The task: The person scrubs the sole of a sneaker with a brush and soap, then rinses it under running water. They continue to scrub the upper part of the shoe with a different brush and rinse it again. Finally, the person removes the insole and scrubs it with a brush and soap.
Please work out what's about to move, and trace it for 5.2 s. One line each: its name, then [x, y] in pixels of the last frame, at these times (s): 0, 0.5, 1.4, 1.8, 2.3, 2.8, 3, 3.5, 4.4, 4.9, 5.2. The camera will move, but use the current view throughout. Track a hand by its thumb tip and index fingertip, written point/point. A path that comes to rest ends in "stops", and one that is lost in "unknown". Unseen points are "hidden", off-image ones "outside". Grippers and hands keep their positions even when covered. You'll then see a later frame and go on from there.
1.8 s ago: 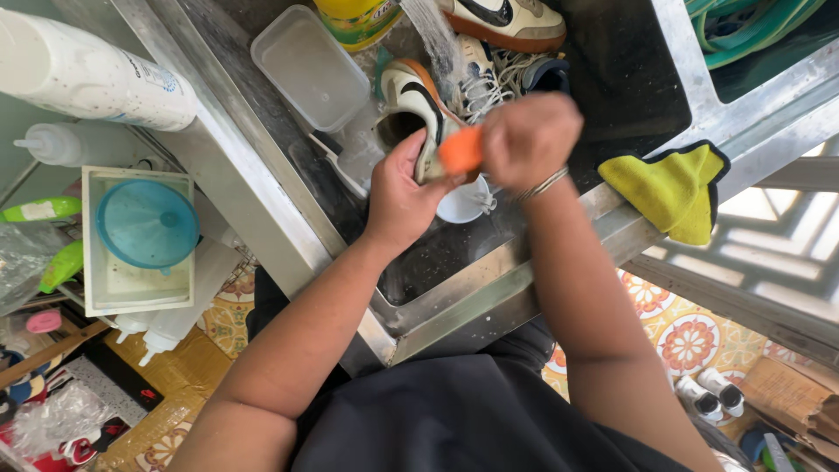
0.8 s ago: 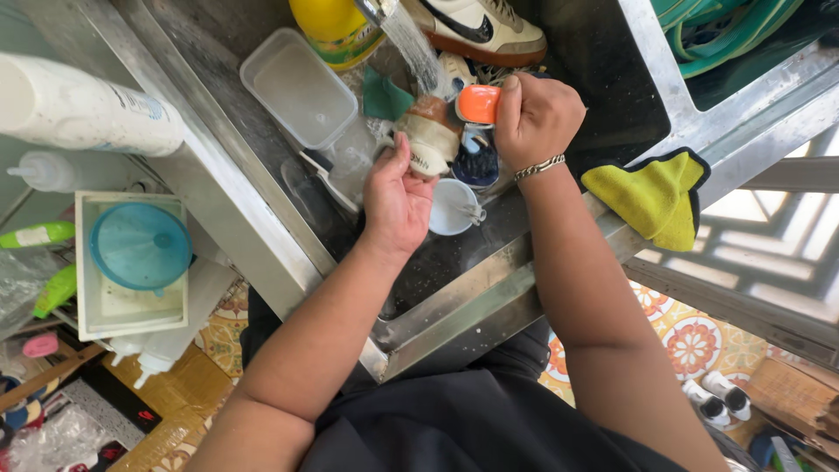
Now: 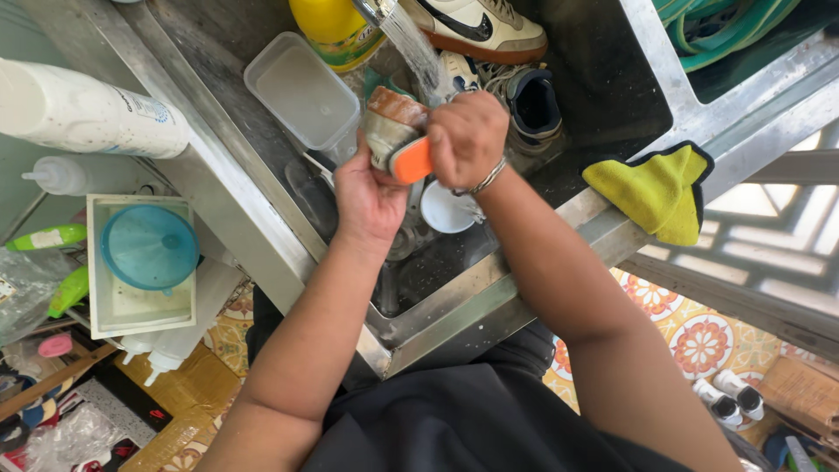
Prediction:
cream sneaker with black swoosh and gum sole: [392, 127] [393, 129] [414, 103] [416, 119] [418, 116] [418, 118] [420, 123] [414, 116] [414, 112] [423, 116] [417, 112]
orange and white scrub brush: [414, 159] [466, 70] [460, 31] [461, 32] [464, 30] [468, 26] [468, 27] [459, 26] [429, 39] [435, 32] [432, 30]
left hand: [359, 127]/[385, 114] [348, 123]/[366, 110] [391, 31]/[411, 32] [421, 29]/[427, 43] [418, 40]/[425, 40] [429, 55]/[428, 49] [430, 48]/[423, 51] [410, 25]/[420, 34] [412, 68]/[419, 47] [419, 54]/[429, 61] [405, 59]/[411, 63]
right hand: [441, 122]/[445, 124] [483, 47]/[487, 80] [422, 78]/[432, 57] [421, 81]/[440, 54] [420, 83]/[443, 47] [426, 76]/[445, 49] [425, 80]/[444, 50] [413, 81]/[440, 45] [432, 47]/[425, 33] [431, 61]/[437, 12] [432, 63]/[430, 14]

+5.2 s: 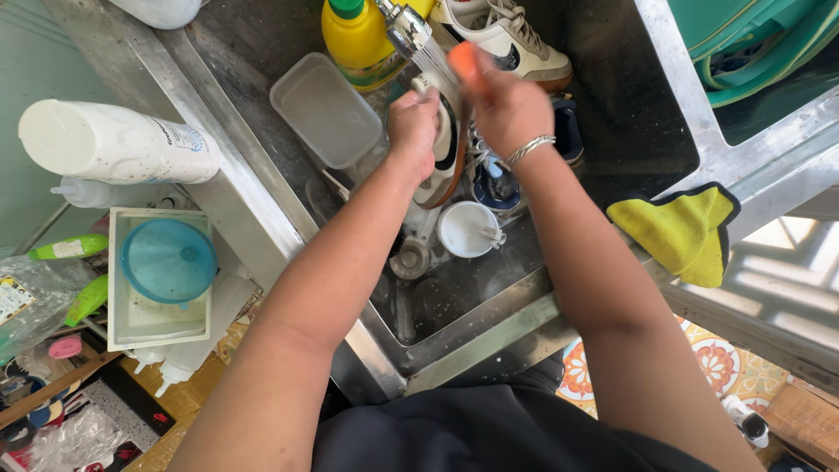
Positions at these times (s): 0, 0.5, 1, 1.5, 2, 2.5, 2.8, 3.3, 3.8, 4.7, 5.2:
cream sneaker with black swoosh and gum sole: [443, 142] [446, 142] [442, 150] [439, 154] [442, 148] [457, 140] [462, 141] [467, 145] [459, 148] [495, 144] [491, 110]
orange and white scrub brush: [467, 67] [475, 70] [459, 91] [444, 113] [469, 85] [494, 78] [497, 82] [525, 77] [509, 146] [561, 107] [554, 106]
left hand: [435, 89]/[441, 94] [442, 94]/[441, 99] [435, 98]/[429, 106] [421, 92]/[417, 94] [434, 99]/[430, 105] [453, 113]/[465, 109] [460, 116]/[472, 111] [451, 130]/[471, 118] [477, 214]/[468, 167] [480, 255]/[476, 214] [453, 194]/[452, 172]
right hand: [463, 98]/[466, 52] [464, 91]/[473, 48] [458, 109]/[466, 67] [455, 130]/[457, 86] [465, 114]/[467, 71] [481, 95]/[493, 59] [481, 101]/[493, 63] [523, 84]/[527, 74] [521, 139]/[516, 135] [600, 81]/[536, 127] [488, 129]/[533, 70]

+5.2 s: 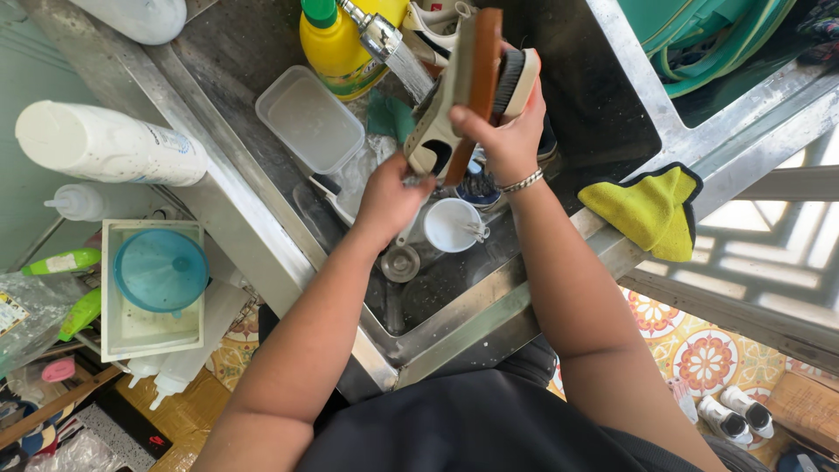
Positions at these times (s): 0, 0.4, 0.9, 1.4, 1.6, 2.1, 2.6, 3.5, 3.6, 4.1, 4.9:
cream sneaker with black swoosh and gum sole: [459, 97] [456, 105] [427, 137] [403, 149] [389, 169] [391, 173] [380, 174] [384, 178] [378, 179] [384, 177] [386, 168]
orange and white scrub brush: [515, 87] [520, 88] [512, 89] [504, 89] [445, 128] [499, 97] [421, 154] [452, 122] [421, 174] [469, 107] [448, 139]
left hand: [432, 181]/[429, 161] [400, 136]/[430, 128] [407, 150]/[432, 108] [460, 139]/[465, 125] [456, 155]/[455, 136] [443, 167]/[445, 154] [442, 164]/[442, 150] [445, 163]/[442, 144] [444, 162]/[441, 141] [446, 164]/[442, 142] [447, 157]/[447, 138]
right hand: [456, 112]/[493, 55] [461, 149]/[486, 44] [471, 136]/[425, 92] [532, 66]/[526, 83] [484, 84]/[495, 100] [516, 71]/[517, 90] [462, 118]/[467, 121] [478, 89]/[480, 94] [452, 130]/[455, 128] [483, 83]/[488, 95] [492, 94]/[501, 105]

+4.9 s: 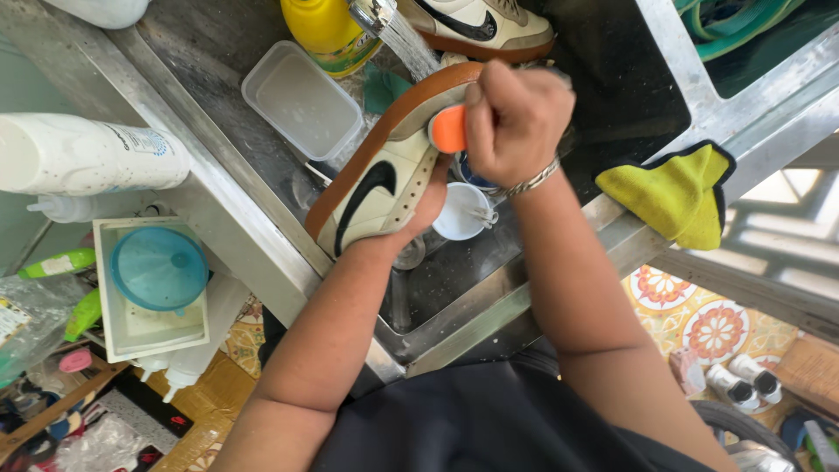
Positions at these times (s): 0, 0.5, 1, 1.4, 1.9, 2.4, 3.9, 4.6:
cream sneaker with black swoosh and gum sole: [387, 164] [399, 148] [407, 141] [407, 138] [407, 139] [405, 136] [418, 89] [439, 62]
orange and white scrub brush: [454, 128] [498, 76] [496, 73] [450, 138] [479, 100] [475, 77] [503, 122] [503, 122]
left hand: [452, 151]/[451, 127] [444, 142]/[457, 123] [428, 133]/[443, 110] [404, 121]/[424, 103] [400, 111]/[425, 98] [401, 121]/[417, 104] [398, 86]/[419, 76] [408, 62]/[427, 59]
right hand: [502, 79]/[512, 91] [528, 34]/[536, 57] [518, 42]/[526, 62] [487, 97]/[495, 102] [491, 83]/[504, 88] [497, 42]/[514, 56] [436, 32]/[425, 39] [475, 5]/[460, 7]

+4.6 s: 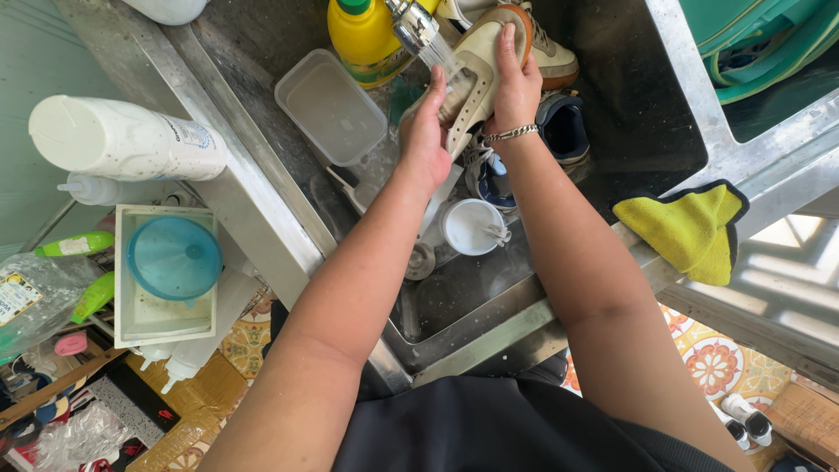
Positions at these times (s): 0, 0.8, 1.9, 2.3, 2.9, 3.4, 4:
cream sneaker with black swoosh and gum sole: [469, 81] [470, 73] [471, 70] [473, 73] [472, 71] [475, 66] [431, 115]
left hand: [441, 78]/[458, 77] [457, 69]/[475, 67] [472, 72]/[476, 63] [459, 55]/[476, 73] [467, 58]/[477, 58] [467, 51]/[474, 52] [422, 104]/[430, 101]
right hand: [511, 32]/[495, 33] [513, 25]/[497, 20] [513, 29]/[500, 25] [510, 33]/[500, 29] [514, 31]/[503, 26] [515, 25]/[502, 22] [461, 58]/[442, 62]

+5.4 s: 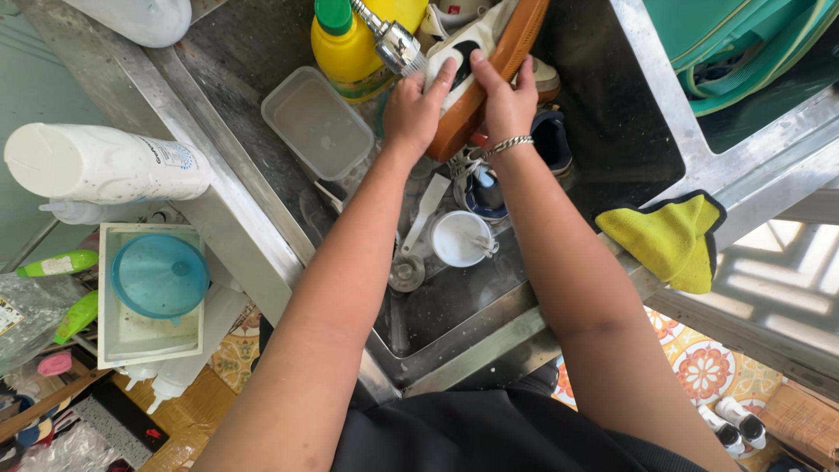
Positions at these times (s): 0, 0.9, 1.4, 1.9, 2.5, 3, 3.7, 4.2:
left hand: [451, 65]/[449, 80] [437, 51]/[446, 74] [427, 45]/[448, 52] [435, 49]/[452, 56] [451, 63]/[464, 73] [444, 53]/[455, 71] [443, 50]/[453, 67] [460, 65]/[443, 99]
right hand: [479, 55]/[499, 44] [488, 63]/[494, 76] [490, 62]/[492, 74] [488, 63]/[492, 75] [493, 63]/[491, 76] [490, 64]/[493, 74] [483, 64]/[487, 71] [490, 57]/[574, 8]

